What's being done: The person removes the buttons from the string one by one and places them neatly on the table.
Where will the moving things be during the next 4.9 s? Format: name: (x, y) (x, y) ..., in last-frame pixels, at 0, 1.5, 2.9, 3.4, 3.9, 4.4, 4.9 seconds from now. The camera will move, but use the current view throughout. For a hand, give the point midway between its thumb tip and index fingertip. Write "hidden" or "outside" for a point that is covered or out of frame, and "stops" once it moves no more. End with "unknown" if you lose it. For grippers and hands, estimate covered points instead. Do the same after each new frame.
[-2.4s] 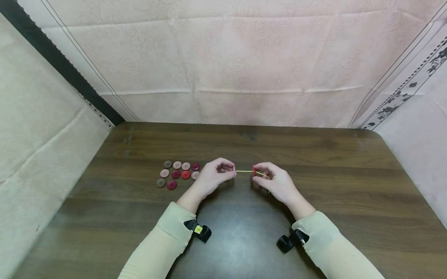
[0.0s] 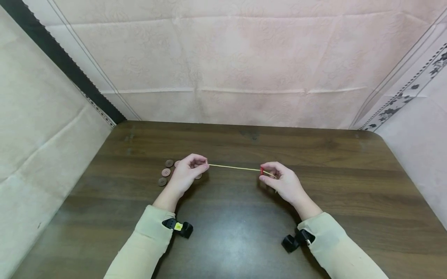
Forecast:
pale pink button: (207, 161) (197, 162) (189, 165) (187, 167) (186, 170) (185, 177) (185, 182)
left hand: (205, 163) (196, 163) (188, 165) (187, 168) (186, 171) (186, 178) (185, 182)

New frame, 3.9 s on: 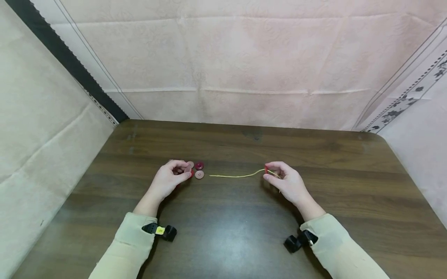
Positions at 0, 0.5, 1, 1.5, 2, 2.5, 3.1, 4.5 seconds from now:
pale pink button: (188, 170) (187, 177) (187, 182) stops
red button: (267, 170) (267, 170) (267, 170) (266, 171) (266, 170) (266, 171) (265, 172) (257, 175)
left hand: (188, 170) (188, 178) (187, 181) (186, 182) (185, 183) (192, 182) (202, 178) (239, 178)
right hand: (264, 171) (264, 171) (264, 172) (264, 172) (263, 172) (263, 173) (262, 174) (256, 178)

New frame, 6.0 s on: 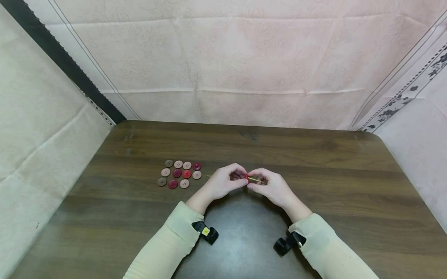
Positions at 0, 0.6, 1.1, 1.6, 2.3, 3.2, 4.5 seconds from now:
red button: (247, 176) (246, 176) (243, 176) (241, 175) (235, 173) (231, 172) (226, 172)
left hand: (245, 178) (245, 177) (243, 177) (240, 177) (234, 175) (230, 174) (225, 173)
right hand: (246, 181) (248, 180) (251, 178) (254, 178) (258, 177) (265, 175) (269, 175)

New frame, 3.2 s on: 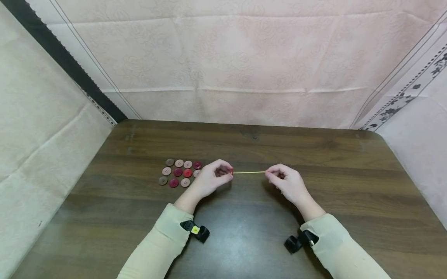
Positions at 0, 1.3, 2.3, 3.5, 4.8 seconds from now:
red button: (232, 171) (227, 170) (222, 170) (217, 169) (215, 169)
left hand: (231, 173) (225, 171) (220, 171) (216, 170) (213, 171)
right hand: (265, 174) (269, 174) (274, 173) (277, 172) (279, 171)

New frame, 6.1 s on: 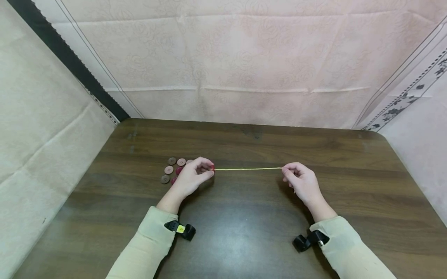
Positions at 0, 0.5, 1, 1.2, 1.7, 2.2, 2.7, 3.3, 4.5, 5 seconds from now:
red button: (213, 168) (211, 169) (210, 169) (210, 169) (207, 169) (205, 169) (204, 171) (203, 175) (199, 179) (198, 181)
yellow string: (255, 169) (255, 169) (259, 178) (259, 178) (259, 177) (259, 178) (260, 178) (259, 178) hidden (259, 178)
left hand: (211, 170) (209, 170) (208, 170) (206, 170) (205, 170) (204, 170) (203, 172) (203, 177) (199, 180) (197, 182)

